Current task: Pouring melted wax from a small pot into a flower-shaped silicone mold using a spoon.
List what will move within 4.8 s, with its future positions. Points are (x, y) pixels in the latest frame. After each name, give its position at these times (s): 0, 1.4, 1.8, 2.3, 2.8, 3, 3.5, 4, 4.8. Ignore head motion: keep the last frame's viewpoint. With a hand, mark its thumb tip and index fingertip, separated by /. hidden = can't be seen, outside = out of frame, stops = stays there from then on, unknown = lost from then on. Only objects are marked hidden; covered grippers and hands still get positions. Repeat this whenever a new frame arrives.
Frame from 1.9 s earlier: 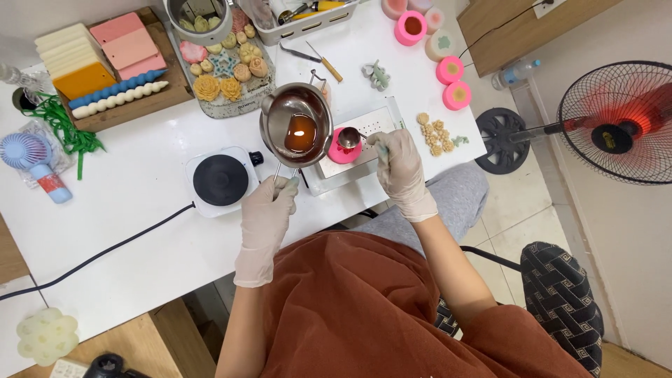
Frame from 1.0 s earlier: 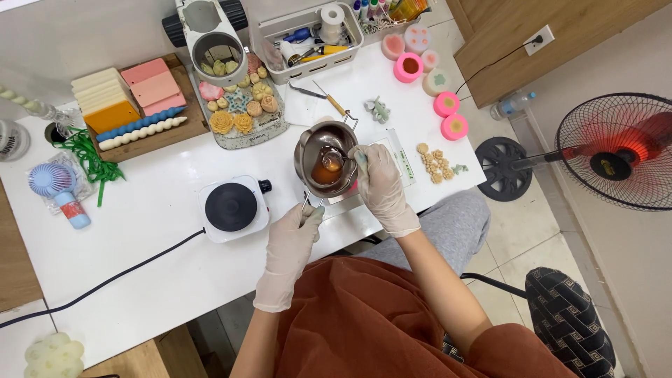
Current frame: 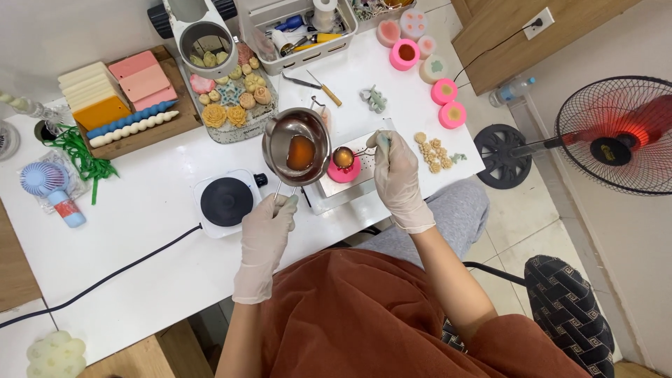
small steel melting pot: (296, 146) (301, 147) (308, 150) (310, 152) (314, 153) (310, 155) (288, 151) (285, 151) (308, 149)
metal measuring spoon: (345, 158) (319, 144) (317, 148) (314, 154) (317, 153) (326, 153) (344, 155) (344, 149) (318, 142)
left hand: (295, 200)/(295, 212) (298, 203)/(297, 215) (302, 207)/(301, 219) (305, 207)/(304, 219) (307, 209)/(306, 220) (304, 209)/(304, 219) (287, 205)/(287, 217) (285, 206)/(285, 216) (301, 206)/(300, 216)
right hand: (380, 139)/(375, 142) (350, 146)/(344, 141) (338, 140)/(336, 137) (341, 136)/(338, 137) (350, 130)/(345, 135) (360, 129)/(355, 134) (376, 141)/(371, 142) (366, 161)/(362, 156) (336, 155)/(331, 144)

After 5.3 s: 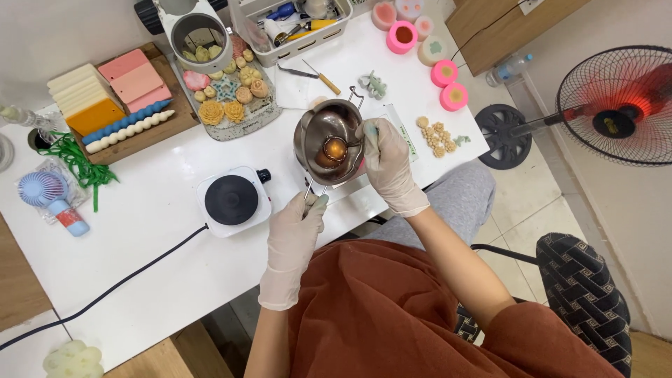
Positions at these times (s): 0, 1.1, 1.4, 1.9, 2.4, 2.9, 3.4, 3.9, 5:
small steel melting pot: (330, 142) (303, 148) (295, 150) (296, 150) (314, 147) (318, 147) (317, 146) (305, 145) (303, 144)
metal measuring spoon: (337, 149) (361, 149) (362, 144) (365, 142) (332, 142) (320, 157) (333, 152) (355, 150) (358, 137)
left hand: (325, 201)/(323, 215) (303, 202)/(304, 215) (296, 203)/(298, 216) (296, 204)/(299, 217) (311, 204)/(310, 215) (317, 204)/(312, 217) (317, 201)/(314, 215) (308, 200)/(306, 214) (307, 197)/(305, 212)
right hand: (366, 129)/(365, 131) (386, 128)/(385, 130) (381, 138)/(380, 135) (375, 158)/(377, 152) (367, 132)/(362, 131) (348, 129)/(346, 135) (369, 122)/(365, 129) (393, 123)/(388, 130) (397, 132)/(393, 133)

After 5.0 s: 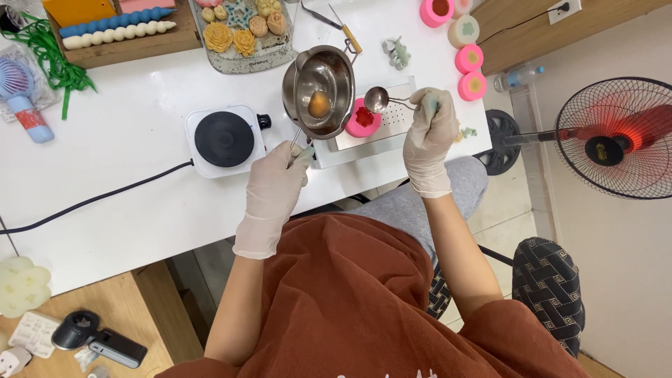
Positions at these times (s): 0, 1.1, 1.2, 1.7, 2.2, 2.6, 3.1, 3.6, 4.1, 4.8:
small steel melting pot: (319, 92) (344, 97) (341, 98) (322, 93) (317, 91) (320, 91) (332, 96) (343, 95) (345, 100) (330, 93)
metal measuring spoon: (379, 100) (347, 110) (352, 110) (374, 109) (379, 106) (378, 108) (367, 93) (346, 97) (342, 114) (376, 111)
left hand: (311, 152)/(305, 168) (330, 160)/(320, 172) (328, 159)/(319, 171) (313, 158)/(308, 168) (309, 153)/(304, 167) (312, 153)/(305, 167) (322, 159)/(315, 170) (327, 162)/(315, 169) (327, 166)/(318, 166) (317, 158)/(311, 159)
right hand: (421, 104)/(417, 103) (394, 89)/(387, 94) (400, 88)/(392, 94) (421, 93)/(416, 96) (411, 107)/(407, 106) (400, 132)/(392, 125) (415, 93)/(411, 97) (375, 109)/(370, 95) (382, 88)/(377, 97) (422, 98)/(416, 102)

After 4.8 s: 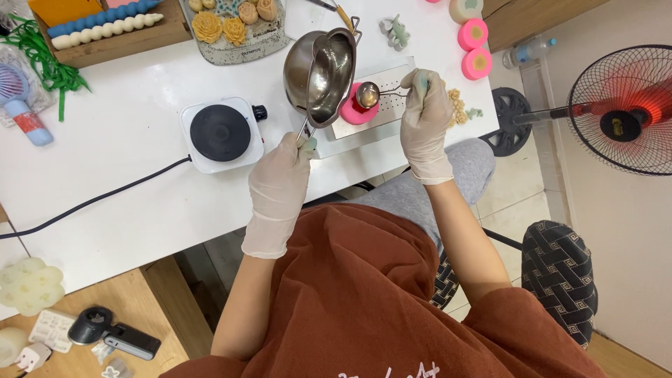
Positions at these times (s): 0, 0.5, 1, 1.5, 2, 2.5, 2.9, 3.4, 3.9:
small steel melting pot: (320, 77) (317, 75) (316, 73) (314, 74) (321, 86) (261, 131) (219, 146) (210, 137) (221, 134)
metal measuring spoon: (370, 94) (370, 93) (370, 92) (369, 81) (330, 63) (251, 117) (225, 117) (195, 129) (203, 136)
left hand: (310, 146)/(304, 148) (310, 145)/(299, 148) (310, 143)/(299, 149) (309, 144)/(302, 151) (311, 153)/(305, 165) (264, 190)/(267, 200) (234, 194)/(243, 203) (227, 180)/(240, 185) (238, 178)/(214, 163)
right hand: (418, 79)/(411, 83) (405, 90)/(402, 90) (401, 105)/(393, 98) (420, 78)/(416, 80) (383, 64)/(378, 59) (294, 140)/(288, 122) (267, 129)/(262, 115) (214, 139)/(217, 129) (219, 126)/(222, 121)

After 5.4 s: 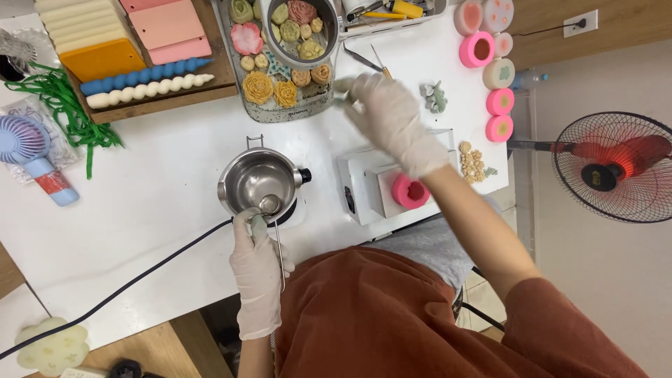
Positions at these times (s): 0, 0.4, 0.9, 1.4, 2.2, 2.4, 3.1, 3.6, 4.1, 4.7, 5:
metal measuring spoon: (269, 205) (254, 189) (243, 187) (240, 185) (242, 187) (245, 186) (247, 182) stops
white paper tissue: (352, 73) (352, 73) (352, 73) (343, 95) (349, 81) (275, 170) (267, 194) (309, 145) (336, 186) (369, 248) (430, 249)
curved metal tweezers: (362, 59) (364, 60) (398, 60) (392, 56) stops
left hand: (259, 220)/(264, 210) (261, 215)/(269, 204) (258, 223)/(257, 205) (259, 224)/(252, 204) (262, 225)/(253, 205) (262, 224)/(252, 204) (264, 226)/(250, 201) (266, 227)/(256, 205) (272, 235)/(262, 206) (312, 241)/(296, 212) (380, 239)/(378, 222)
right hand: (337, 106)/(339, 91) (376, 73)/(380, 62) (403, 71)/(413, 62) (333, 67)/(331, 52) (356, 77)/(351, 69) (294, 165)/(282, 160) (273, 189)/(274, 186) (323, 136)/(311, 121) (348, 158)/(338, 132) (376, 204)/(378, 163) (430, 211)/(443, 191)

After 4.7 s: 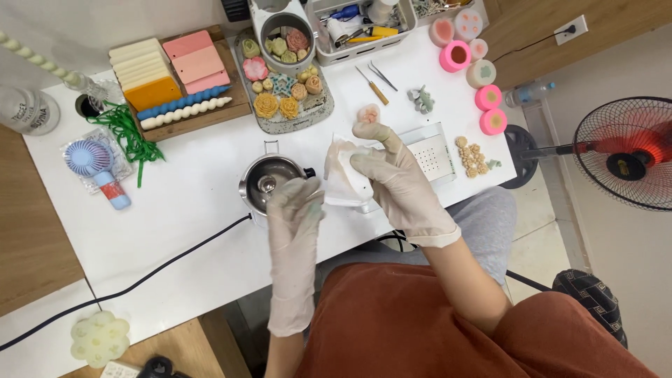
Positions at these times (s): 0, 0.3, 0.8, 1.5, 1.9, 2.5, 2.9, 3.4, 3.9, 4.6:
white paper tissue: (344, 173) (379, 169) (446, 176) (451, 176) (410, 164) (344, 121) (341, 94) (348, 88) stops
curved metal tweezers: (382, 76) (382, 76) (382, 76) (382, 76) (382, 76) (380, 77) (374, 84) (396, 59) (362, 79) (357, 75)
wooden-handled needle tool: (376, 90) (376, 90) (376, 90) (376, 90) (376, 90) (376, 90) (373, 93) (398, 70) (369, 91) (361, 89)
left hand: (317, 208)/(300, 184) (371, 198)/(367, 184) (430, 192)/(429, 181) (442, 177)/(432, 156) (402, 164)/(393, 143) (337, 128)/(327, 116) (329, 99)/(326, 79) (339, 101)/(343, 90) (347, 97)/(344, 93) (352, 160)/(345, 148)
right hand: (359, 163)/(357, 132) (405, 163)/(413, 146) (480, 200)/(492, 160) (471, 170)/(465, 162) (423, 155)/(420, 144) (388, 99)/(388, 88) (384, 98)/(385, 89) (411, 75)/(410, 66) (380, 89)/(377, 78) (378, 121)/(352, 113)

